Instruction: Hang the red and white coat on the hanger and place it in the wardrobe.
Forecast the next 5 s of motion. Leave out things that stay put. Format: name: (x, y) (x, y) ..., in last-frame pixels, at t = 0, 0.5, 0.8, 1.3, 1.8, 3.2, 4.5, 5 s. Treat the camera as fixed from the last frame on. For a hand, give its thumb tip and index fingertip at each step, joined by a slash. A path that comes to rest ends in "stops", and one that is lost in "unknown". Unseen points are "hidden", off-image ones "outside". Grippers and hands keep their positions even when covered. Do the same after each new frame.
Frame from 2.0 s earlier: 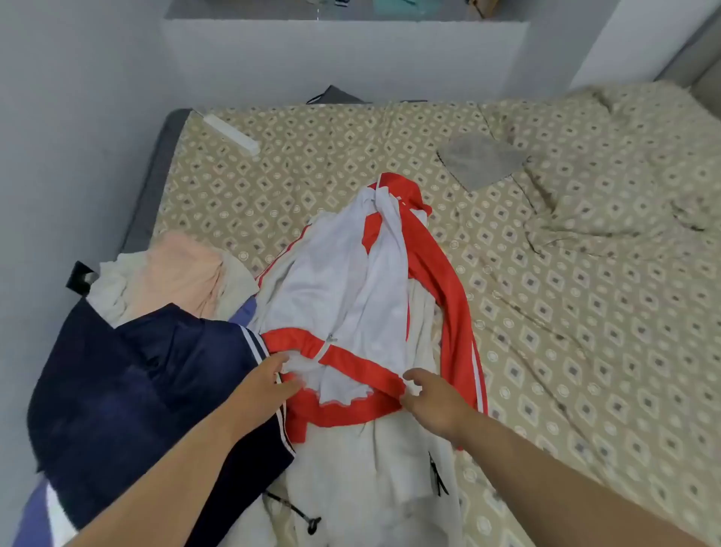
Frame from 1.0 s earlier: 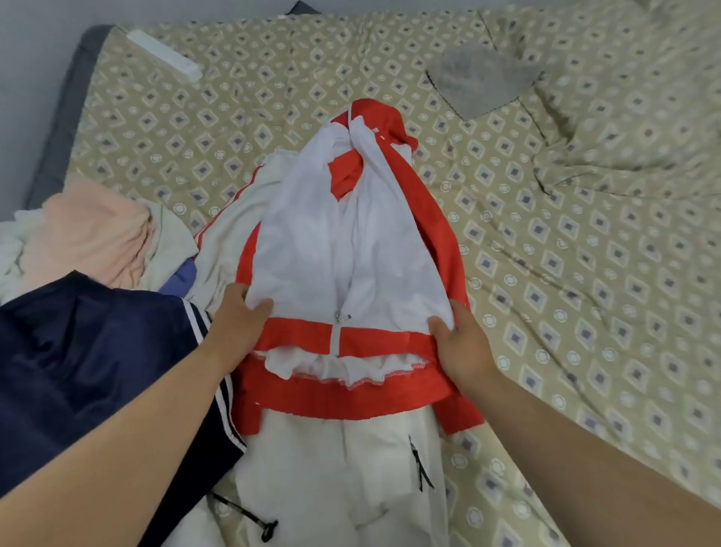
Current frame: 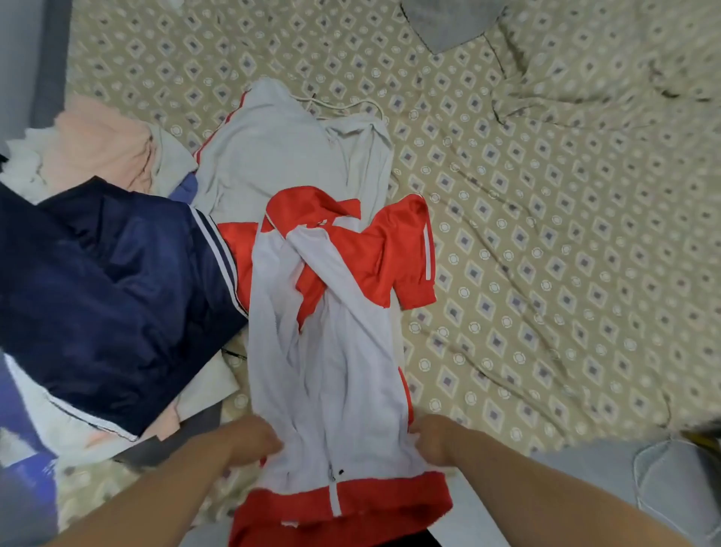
red and white zip jacket: (332, 367) (327, 333) (325, 323) (349, 309) (363, 316) (384, 308) hidden hidden
left hand: (278, 442)/(269, 456) (279, 256)/(267, 232) (265, 258)/(256, 235) (290, 226)/(284, 232) (329, 222)/(323, 212) (365, 169)/(391, 126) unknown
right hand: (416, 433)/(410, 423) (359, 258)/(359, 233) (389, 254)/(400, 255) (425, 256)/(434, 259) (418, 245)/(425, 242) (487, 220)/(457, 222) unknown

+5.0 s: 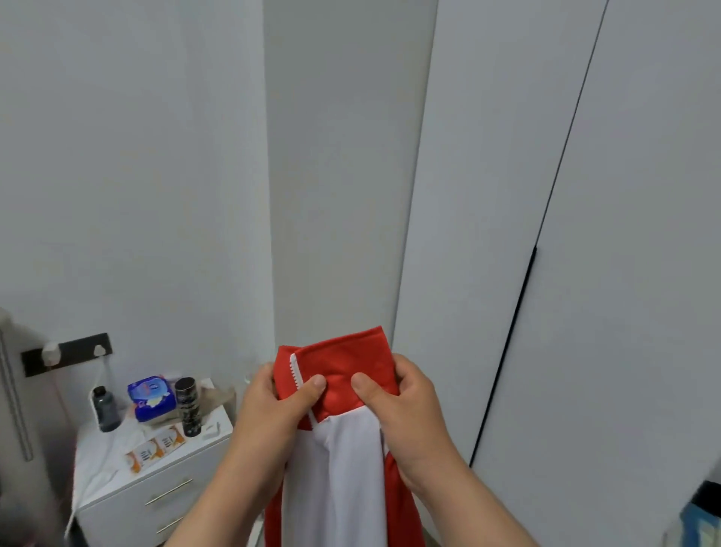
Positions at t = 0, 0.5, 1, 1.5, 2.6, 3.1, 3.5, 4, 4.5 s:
red and white zip jacket: (338, 457) (370, 409) (401, 354) (415, 329) (414, 378) (446, 430) (483, 440) (455, 383) (421, 342)
white wardrobe door with black handle: (625, 305) (625, 305) (625, 305) (638, 269) (649, 320) outside outside outside outside
left hand: (322, 376)/(312, 364) (373, 351)/(378, 344) (404, 317)/(408, 312) (415, 303)/(418, 298) (437, 328)/(439, 327) (481, 368)/(477, 364) (514, 374)/(510, 369) (478, 331)/(477, 330) (438, 309)/(440, 309)
right hand: (351, 378)/(355, 363) (404, 353)/(406, 347) (503, 303)/(512, 300) (512, 284)/(516, 281) (529, 343)/(518, 356) (688, 473)/(659, 482) outside (559, 377)/(594, 367) (520, 356)/(573, 357)

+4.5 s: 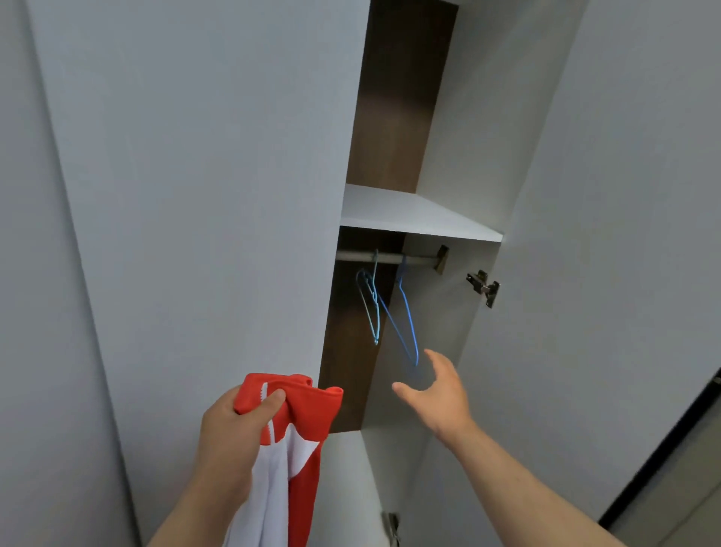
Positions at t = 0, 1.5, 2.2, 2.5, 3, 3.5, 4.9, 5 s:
red and white zip jacket: (282, 462) (285, 397) (280, 406) (308, 425) (381, 483) outside (419, 501) (405, 491)
light blue plastic hanger: (372, 302) (371, 291) (377, 302) (378, 324) (424, 384) (502, 464) (492, 382) (496, 385)
left hand: (278, 389)/(271, 383) (277, 341)/(272, 338) (277, 359)/(272, 357) (308, 362)/(304, 364) (388, 394)/(380, 397) (431, 457)/(417, 451) (358, 383)/(361, 383) (333, 375)/(336, 374)
right hand: (394, 383)/(424, 351) (373, 320)/(371, 321) (394, 326)/(387, 326) (414, 349)/(399, 349) (494, 436)/(467, 435) (575, 533)/(542, 505) (490, 391)/(477, 415) (496, 384)/(480, 399)

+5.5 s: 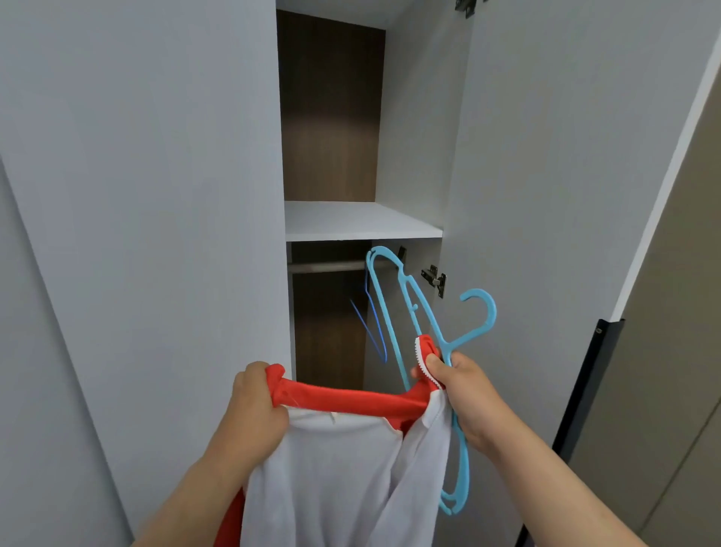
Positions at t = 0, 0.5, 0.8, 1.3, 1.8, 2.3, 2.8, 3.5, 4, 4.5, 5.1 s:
red and white zip jacket: (344, 468) (351, 463) (351, 462) (359, 470) (356, 469) (338, 460) (335, 446) (316, 431) (320, 425) (326, 435) (332, 417)
light blue plastic hanger: (428, 355) (394, 361) (406, 361) (408, 362) (382, 376) (374, 371) (363, 347) (308, 352) (330, 331) (337, 354) (350, 330)
left hand: (273, 404)/(278, 381) (248, 343)/(252, 352) (253, 329)/(251, 338) (271, 338)/(268, 347) (276, 323)/(282, 323) (329, 356)/(308, 371) (320, 339)/(303, 361) (242, 333)/(227, 361) (282, 310)/(250, 330) (252, 295)/(241, 313) (301, 349)/(290, 357)
right hand: (423, 353)/(418, 361) (401, 386)/(402, 392) (419, 385)/(425, 388) (415, 376)/(415, 382) (389, 388)/(392, 399) (377, 357)/(388, 386) (386, 336)/(396, 336) (437, 296)/(424, 315) (365, 300)/(355, 323) (385, 338)/(403, 357) (409, 336)/(424, 350)

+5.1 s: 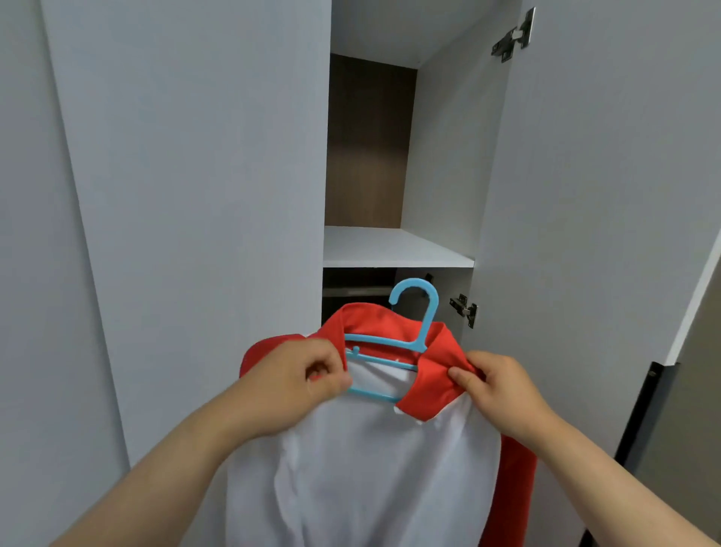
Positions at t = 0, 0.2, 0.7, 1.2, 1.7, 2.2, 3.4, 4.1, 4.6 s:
red and white zip jacket: (377, 451) (376, 451) (370, 458) (366, 459) (378, 470) (433, 533) hidden hidden hidden
light blue plastic hanger: (394, 361) (399, 361) (398, 382) (389, 376) (402, 388) (464, 443) hidden hidden hidden
left hand: (351, 379)/(341, 387) (266, 311)/(271, 303) (256, 373)/(263, 379) (316, 362)/(301, 373) (350, 345)/(336, 371) (422, 427)/(402, 426) unknown
right hand: (450, 369)/(466, 385) (453, 369)/(458, 381) (448, 380)/(474, 396) (440, 371)/(454, 386) (435, 357)/(450, 383) (497, 423)/(526, 456) unknown

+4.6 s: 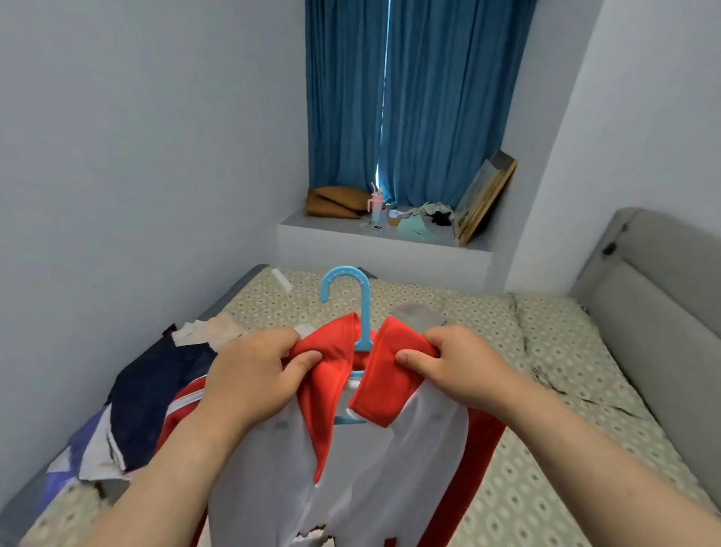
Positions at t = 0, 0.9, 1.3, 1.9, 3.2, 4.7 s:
red and white zip jacket: (344, 457) (450, 402) (434, 412) (431, 417) (433, 429) (430, 443)
light blue plastic hanger: (358, 370) (459, 357) (439, 380) (431, 373) stops
left hand: (315, 353)/(284, 365) (438, 354)/(424, 358) (422, 376)/(415, 380) (418, 359)/(409, 367) (418, 383)/(413, 375) (358, 502)/(355, 494)
right hand: (395, 352)/(430, 367) (481, 365)/(488, 372) (456, 385)/(460, 391) (448, 367)/(453, 372) (453, 434)/(458, 423) outside/(506, 545)

